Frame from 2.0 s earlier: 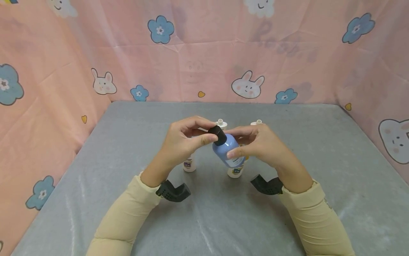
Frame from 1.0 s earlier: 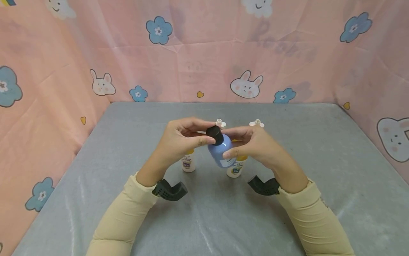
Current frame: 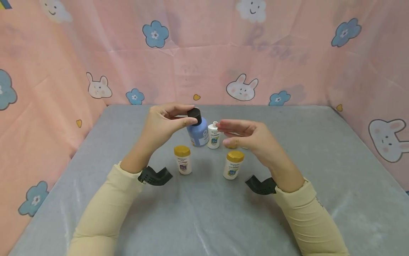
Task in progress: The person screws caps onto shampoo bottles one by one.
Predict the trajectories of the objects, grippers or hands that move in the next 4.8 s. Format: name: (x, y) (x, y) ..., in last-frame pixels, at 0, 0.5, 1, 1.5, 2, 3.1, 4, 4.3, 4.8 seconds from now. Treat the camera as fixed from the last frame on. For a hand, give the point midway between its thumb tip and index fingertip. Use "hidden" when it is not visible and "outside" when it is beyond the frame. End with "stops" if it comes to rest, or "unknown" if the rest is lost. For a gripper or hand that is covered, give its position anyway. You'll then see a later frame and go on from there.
blue bottle with black cap: (198, 130) (181, 124) (176, 131) (173, 135) stops
white shampoo bottle with teal label: (213, 137) (213, 137) (213, 137) (213, 137) (213, 137) (213, 137) (217, 135) (217, 136) (224, 127)
gold bottle cap: (199, 143) (199, 143) (199, 143) (199, 143) (199, 143) (199, 143) (200, 142) (200, 143) (197, 129)
left hand: (201, 115) (186, 111) (180, 118) (177, 123) (178, 126) (205, 134) (209, 141) (208, 143) (205, 129)
right hand: (227, 132) (228, 130) (228, 130) (229, 129) (232, 124) (226, 130) (220, 136) (220, 137) (228, 127)

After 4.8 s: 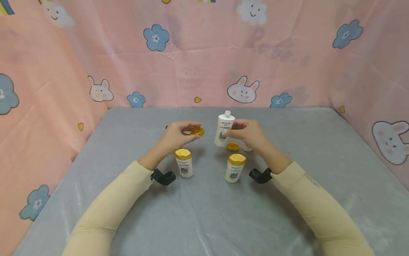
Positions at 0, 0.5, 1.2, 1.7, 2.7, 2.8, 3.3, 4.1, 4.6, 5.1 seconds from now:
white shampoo bottle with teal label: (224, 130) (234, 125) (225, 143) (224, 150) (219, 163) (219, 164) (222, 169) (223, 168) (223, 167) (224, 165)
gold bottle cap: (197, 132) (195, 120) (201, 131) (198, 133) (200, 149) (201, 150) (202, 154) (203, 155) (203, 152) (204, 149)
left hand: (206, 131) (205, 121) (210, 132) (203, 133) (205, 147) (205, 148) (208, 153) (208, 155) (207, 144) (209, 146)
right hand: (229, 129) (237, 122) (228, 140) (229, 152) (221, 163) (221, 164) (221, 167) (224, 167) (224, 164) (223, 163)

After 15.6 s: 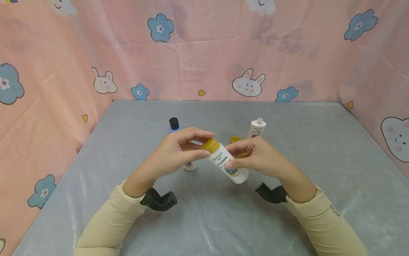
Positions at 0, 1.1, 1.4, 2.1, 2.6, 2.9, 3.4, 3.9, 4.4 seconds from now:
gold bottle cap: (210, 146) (212, 155) (211, 139) (210, 140) (211, 143) (212, 147) (212, 141) (213, 144) (213, 145)

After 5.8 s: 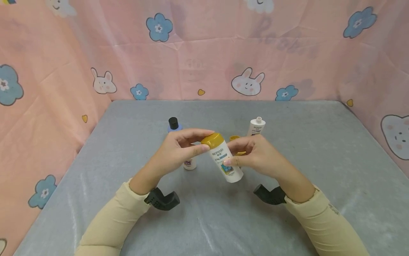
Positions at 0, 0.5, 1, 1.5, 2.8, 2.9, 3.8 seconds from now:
white shampoo bottle with teal label: (226, 161) (225, 138) (219, 124) (215, 128) (211, 136) stops
gold bottle cap: (213, 141) (215, 117) (212, 107) (212, 113) (211, 123) stops
left hand: (217, 141) (219, 120) (219, 112) (219, 118) (217, 125) (217, 126) (212, 118)
right hand: (227, 157) (228, 134) (224, 120) (224, 120) (221, 128) stops

